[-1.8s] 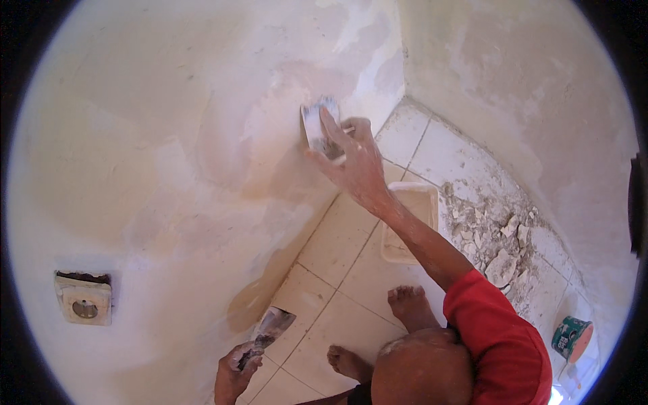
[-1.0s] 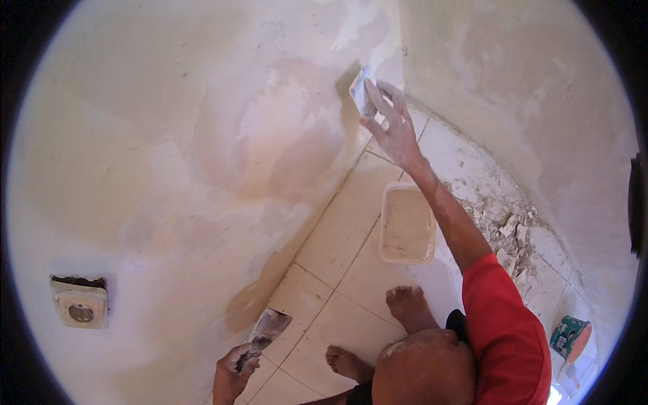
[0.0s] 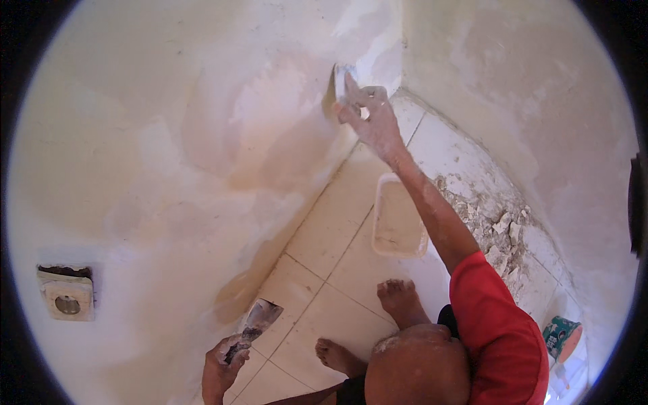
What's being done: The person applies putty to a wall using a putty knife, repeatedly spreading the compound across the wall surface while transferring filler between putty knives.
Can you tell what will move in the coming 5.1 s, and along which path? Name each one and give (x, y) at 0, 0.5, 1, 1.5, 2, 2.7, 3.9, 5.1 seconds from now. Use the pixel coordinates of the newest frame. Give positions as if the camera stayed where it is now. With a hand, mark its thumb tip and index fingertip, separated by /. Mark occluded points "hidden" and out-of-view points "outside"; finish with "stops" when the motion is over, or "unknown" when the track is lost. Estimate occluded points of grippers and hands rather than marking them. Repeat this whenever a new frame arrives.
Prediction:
rectangular metal scraper blade: (345, 89) (346, 86) (358, 84) (342, 97) (363, 72) (344, 90) (413, 80) hidden
wide putty knife with handle: (254, 325) (255, 327) (255, 326) (255, 325) (255, 326) (263, 321) (262, 305) (251, 336)
left hand: (247, 354)/(243, 340) (247, 354)/(242, 340) (247, 354)/(243, 340) (248, 352)/(243, 340) (245, 355)/(243, 341) (251, 352)/(246, 334) (257, 362)/(242, 330) (283, 404)/(265, 359)
right hand: (339, 109)/(354, 79) (345, 116)/(349, 81) (352, 87)/(359, 81) (335, 129)/(340, 91) (347, 84)/(357, 68) (334, 115)/(342, 85) (445, 86)/(395, 83) unknown

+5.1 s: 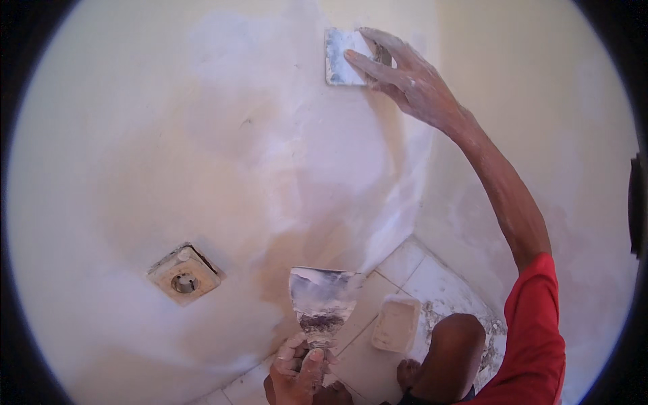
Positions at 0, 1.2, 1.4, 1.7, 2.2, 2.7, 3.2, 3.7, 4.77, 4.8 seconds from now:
rectangular metal scraper blade: (354, 57) (374, 33) (351, 107) (332, 64) (331, 51) (383, 194) (442, 290) (413, 323) (449, 284) (450, 283)
wide putty knife with handle: (321, 316) (326, 315) (324, 314) (329, 314) (323, 317) (317, 326) (352, 301) (383, 313) (387, 316) (388, 314)
left hand: (318, 348)/(317, 330) (317, 346)/(313, 327) (316, 348)/(313, 329) (319, 346)/(315, 329) (315, 349)/(316, 334) (315, 362)/(310, 347) (345, 340)/(335, 326) (389, 330)/(382, 323) (378, 328)/(382, 330) (378, 328)/(382, 329)
right hand: (382, 81)/(356, 53) (371, 67)/(381, 24) (357, 134)/(353, 85) (345, 114)/(331, 59) (335, 98)/(333, 42) (392, 228)/(383, 185) (442, 289)/(436, 294) (410, 323)/(416, 323) (448, 294)/(445, 288) (446, 292)/(442, 285)

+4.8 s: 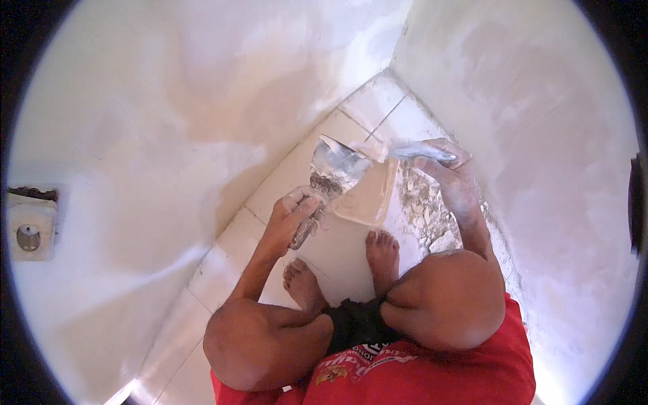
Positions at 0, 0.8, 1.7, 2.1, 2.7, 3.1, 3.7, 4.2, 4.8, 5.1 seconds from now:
rectangular metal scraper blade: (419, 152) (408, 112) (406, 137) (427, 124) (407, 134) (431, 107) outside outside outside hidden
wide putty knife with handle: (329, 180) (333, 173) (327, 177) (299, 173) (303, 216) (298, 222) (307, 216) (305, 213) (299, 211) (298, 212)
left hand: (314, 198)/(320, 200) (314, 201)/(322, 198) (314, 202)/(314, 204) (293, 209)/(290, 200) (296, 253)/(300, 242) (295, 257)/(299, 243) (306, 253)/(310, 241) (304, 250)/(306, 238) (299, 246)/(299, 235) (298, 247)/(300, 235)
right hand: (413, 163)/(408, 151) (421, 130)/(415, 119) (426, 156)/(411, 148) (433, 134)/(424, 117) (438, 121)/(396, 119) (471, 106)/(425, 88) (436, 29)/outside outside outside unknown

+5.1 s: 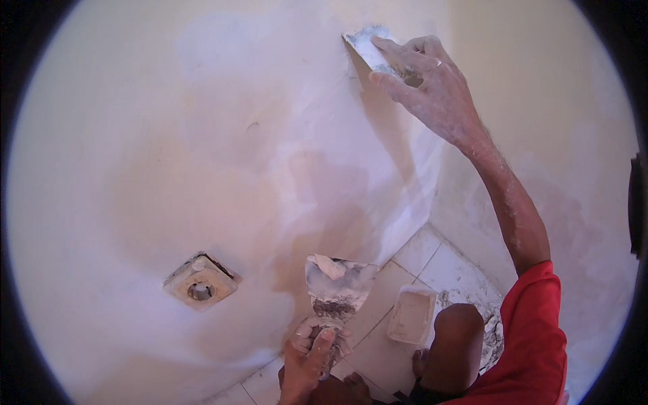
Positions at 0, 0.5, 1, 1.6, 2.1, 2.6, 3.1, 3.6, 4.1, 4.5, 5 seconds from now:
rectangular metal scraper blade: (380, 56) (376, 100) (386, 169) (367, 91) (375, 93) (396, 86) (385, 166) (375, 139) (395, 243) (387, 255) (397, 155)
wide putty knife with handle: (334, 303) (335, 307) (333, 304) (334, 302) (334, 301) (336, 301) (334, 304) (334, 303) (341, 294) (347, 289) (324, 296)
left hand: (329, 330)/(334, 325) (331, 332)/(334, 329) (328, 329)/(332, 327) (329, 327)/(334, 325) (330, 326)/(334, 324) (331, 327)/(335, 325) (330, 330)/(334, 328) (329, 328)/(335, 326) (339, 323)/(343, 314) (350, 321)/(350, 311) (330, 321)/(326, 312)
right hand: (381, 79)/(385, 43) (377, 126)/(374, 84) (390, 188)/(386, 151) (369, 115)/(376, 74) (391, 122)/(373, 92) (396, 105)/(398, 74) (386, 188)/(385, 153) (373, 161)/(380, 119) (411, 271)/(393, 230) (417, 280)/(392, 250) (408, 183)/(398, 142)

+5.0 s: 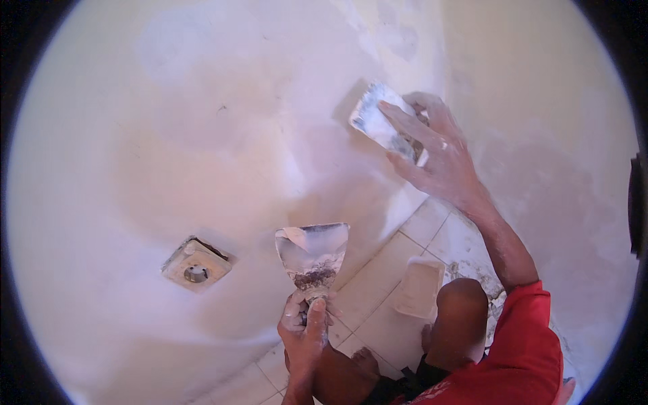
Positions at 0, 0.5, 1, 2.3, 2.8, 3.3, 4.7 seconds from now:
rectangular metal scraper blade: (387, 124) (332, 86) (362, 123) (370, 72) (352, 146) (321, 104) (350, 149)
right hand: (401, 155)/(387, 109) (352, 119)/(327, 68) (374, 152)/(360, 107) (359, 87)/(383, 59) (348, 169)/(354, 121) (321, 132)/(332, 89) (350, 170)/(350, 127)

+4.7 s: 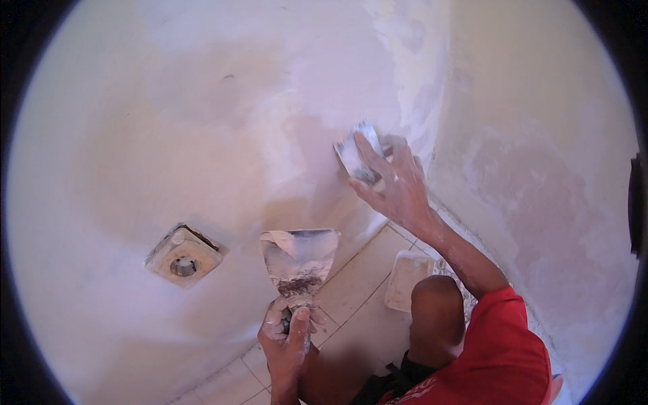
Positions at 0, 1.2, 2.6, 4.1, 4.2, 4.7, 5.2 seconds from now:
rectangular metal scraper blade: (361, 156) (433, 68) (407, 47) (345, 142) (363, 148) (355, 79) (384, 67)
right hand: (358, 177)/(365, 133) (424, 87)/(433, 62) (406, 65)/(422, 36) (351, 172)/(347, 126) (366, 169)/(367, 124) (351, 110)/(366, 61) (376, 92)/(393, 54)

